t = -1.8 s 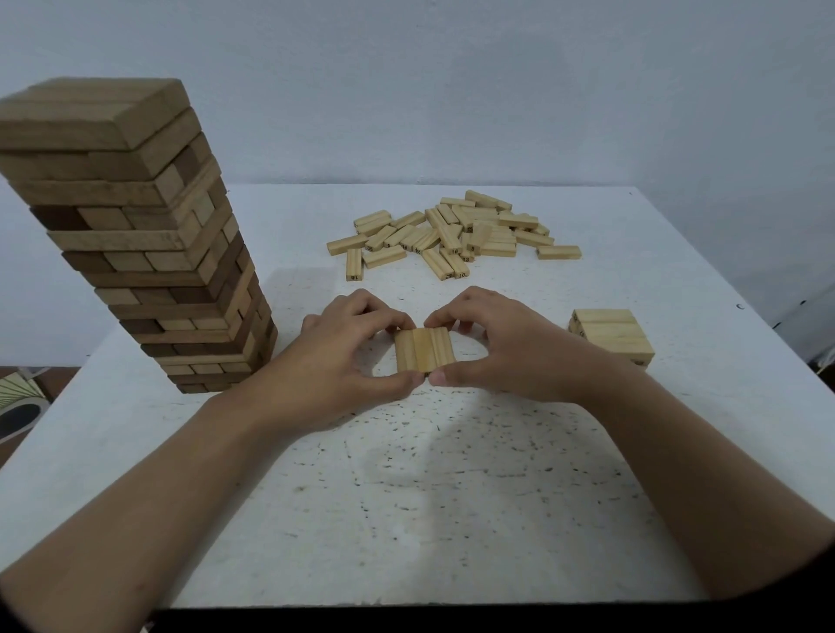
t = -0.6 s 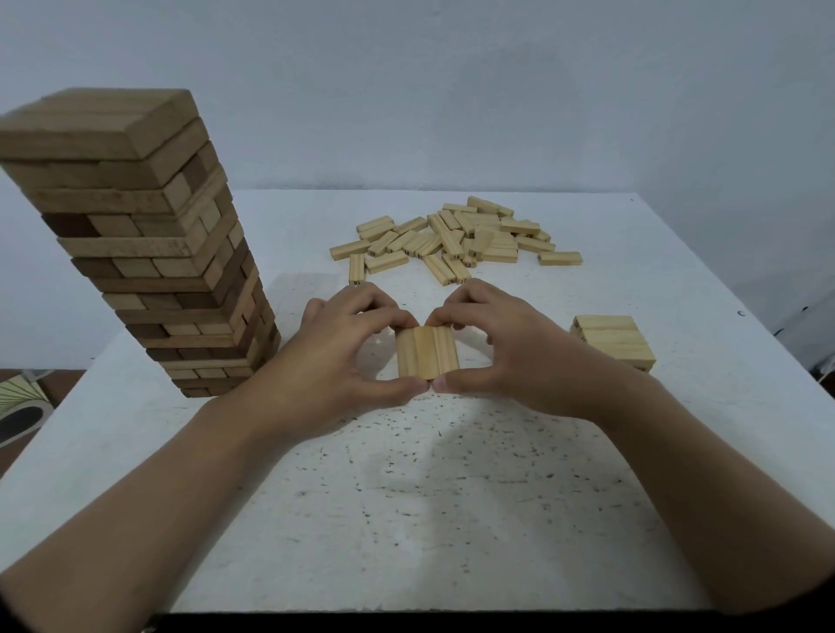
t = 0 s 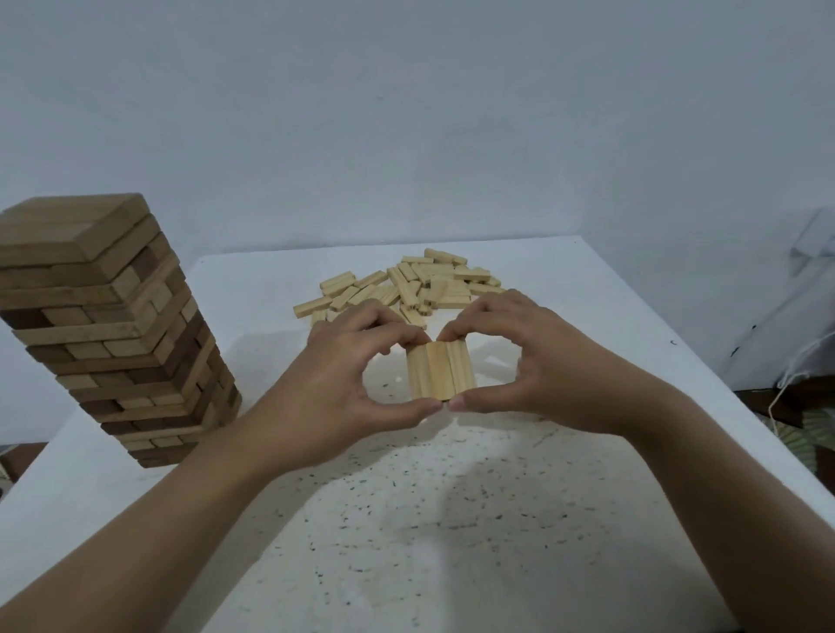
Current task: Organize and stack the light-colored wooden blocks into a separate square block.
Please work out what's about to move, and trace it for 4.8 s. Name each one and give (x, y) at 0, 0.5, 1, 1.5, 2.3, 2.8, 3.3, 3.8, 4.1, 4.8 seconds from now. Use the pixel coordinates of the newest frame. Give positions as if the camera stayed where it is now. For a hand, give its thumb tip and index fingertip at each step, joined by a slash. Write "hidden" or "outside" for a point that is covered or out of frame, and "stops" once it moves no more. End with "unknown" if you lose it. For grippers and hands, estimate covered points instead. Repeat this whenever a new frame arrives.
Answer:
row of three light wooden blocks: (441, 369) (546, 356) (553, 366) stops
left hand: (445, 406)/(437, 345) (562, 383)/(543, 339) (579, 387)/(553, 346) (578, 391)/(553, 347) (582, 395)/(554, 348) (577, 379)/(546, 334) (391, 329)/(385, 306) (380, 333)/(365, 308) (344, 346)/(364, 324) (383, 411)/(377, 401)
right hand: (446, 404)/(432, 342) (568, 383)/(542, 337) (570, 391)/(549, 348) (567, 393)/(545, 349) (579, 399)/(546, 347) (570, 336)/(555, 334) (492, 314)/(485, 311) (410, 338)/(407, 329) (418, 343)/(412, 344) (405, 394)/(380, 402)

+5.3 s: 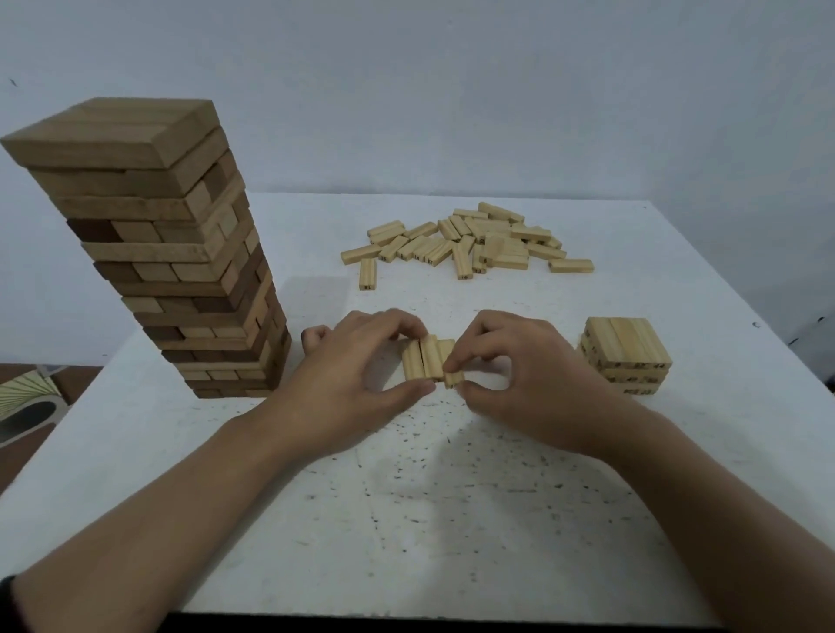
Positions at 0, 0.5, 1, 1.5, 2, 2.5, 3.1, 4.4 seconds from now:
row of three light wooden blocks: (431, 359) (429, 367) (432, 367) (445, 378) (425, 359) stops
left hand: (437, 380)/(429, 336) (444, 391)/(426, 328) (437, 396)/(430, 343) (444, 396)/(428, 343) (437, 378)/(412, 338) (440, 376)/(422, 328) (426, 366)/(390, 338) (417, 369)/(376, 351)
right hand: (456, 379)/(442, 370) (451, 382)/(441, 349) (456, 382)/(444, 360) (490, 369)/(449, 356) (461, 370)/(452, 315) (457, 371)/(446, 322) stops

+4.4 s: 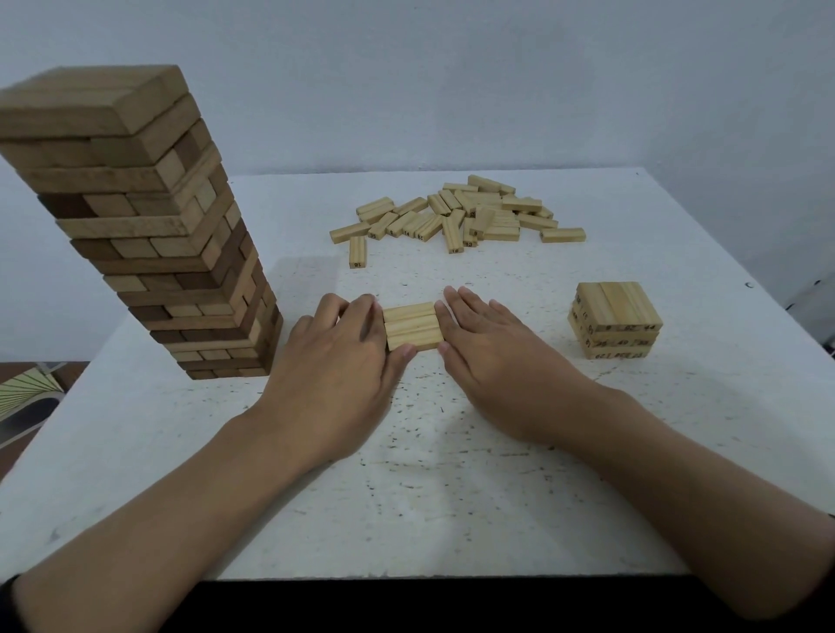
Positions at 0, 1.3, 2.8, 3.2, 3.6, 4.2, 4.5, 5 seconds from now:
row of three light wooden blocks: (412, 326) (417, 326) (420, 340) (420, 340) (422, 328) (523, 264) (610, 268) (618, 294)
left hand: (408, 339)/(368, 325) (411, 342)/(388, 301) (422, 363)/(412, 317) (420, 366)/(406, 321) (423, 354)/(408, 314) (531, 285)/(507, 241) (621, 289)/(590, 251) (635, 312)/(602, 271)
right hand: (443, 340)/(438, 294) (442, 338)/(434, 292) (428, 358)/(423, 320) (432, 362)/(424, 305) (432, 347)/(429, 308) (556, 288)/(525, 239) (648, 290)/(612, 248) (651, 319)/(622, 275)

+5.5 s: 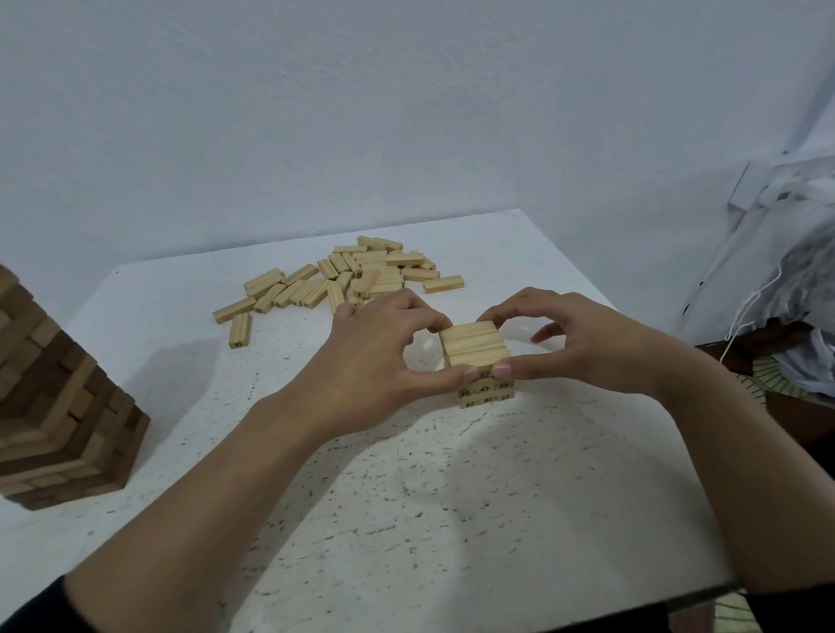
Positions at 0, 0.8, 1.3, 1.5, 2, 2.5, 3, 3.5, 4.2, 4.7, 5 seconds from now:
row of three light wooden blocks: hidden hidden hidden hidden hidden hidden (399, 297) (363, 338) (322, 365) (300, 405) (297, 419)
left hand: (479, 368)/(461, 326) (482, 370)/(461, 321) (483, 373)/(462, 317) (487, 366)/(462, 316) (364, 263)/(365, 261) (386, 290)/(398, 282) (388, 307)/(394, 321) (341, 360)/(353, 356) (307, 391)/(326, 364) (274, 447)/(300, 420) (286, 453)/(295, 416)
right hand: (497, 367)/(476, 328) (498, 367)/(473, 325) (498, 367)/(476, 319) (498, 360)/(478, 316) (466, 275)/(458, 285) (447, 283)/(442, 289) (441, 289)/(428, 298) (395, 307)/(379, 326) (361, 345)/(341, 361) (337, 394)/(334, 409) (333, 412)/(316, 405)

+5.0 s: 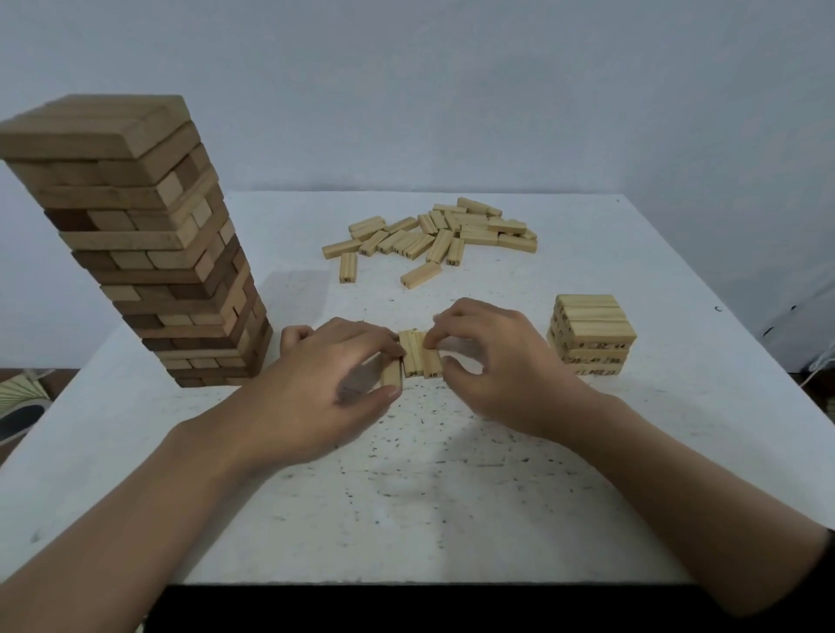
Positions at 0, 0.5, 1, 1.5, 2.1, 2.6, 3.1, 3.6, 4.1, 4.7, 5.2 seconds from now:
row of three light wooden blocks: (412, 355) (408, 360) (408, 365) (411, 369) (413, 371) (416, 372) (421, 338) (555, 282) (597, 298) (597, 307) (596, 309)
left hand: (407, 382)/(411, 353) (406, 384)/(413, 319) (404, 392)/(405, 325) (410, 397)/(412, 332) (411, 398)/(412, 347) (425, 402)/(414, 352) (420, 372)/(416, 312) (573, 310)/(552, 263) (625, 327)/(587, 282) (632, 330)/(591, 288) (617, 341)/(588, 281)
right hand: (444, 356)/(426, 347) (434, 366)/(415, 316) (422, 390)/(418, 327) (416, 395)/(411, 341) (422, 398)/(418, 345) (416, 400)/(414, 357) (426, 369)/(423, 311) (566, 313)/(547, 265) (620, 322)/(592, 284) (620, 332)/(590, 292) (621, 319)/(597, 280)

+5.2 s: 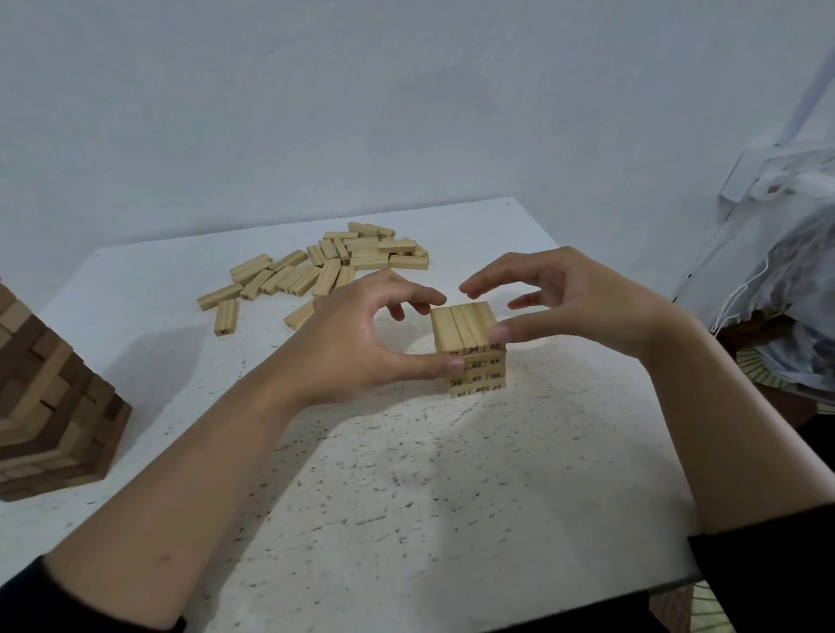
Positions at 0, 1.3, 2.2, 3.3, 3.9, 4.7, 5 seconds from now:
light wooden block: (226, 317) hidden (227, 342) (256, 391) (260, 395) stops
light wooden block: (300, 315) (300, 315) (276, 336) (273, 355) (278, 372) (290, 390) (286, 389)
light wooden block: (326, 277) (326, 277) (326, 277) (303, 351) (316, 378) (318, 385) (315, 386)
left hand: (473, 364)/(454, 299) (285, 275)/(278, 275) (254, 377)/(258, 334) (262, 404)/(278, 382) (264, 412)/(272, 382) (281, 414)/(277, 335) (279, 414)/(269, 337)
right hand: (485, 336)/(464, 297) (387, 257)/(382, 256) (307, 353)/(285, 355) (327, 364)/(290, 371) (320, 389)/(289, 363) (304, 410)/(291, 345) (295, 414)/(289, 348)

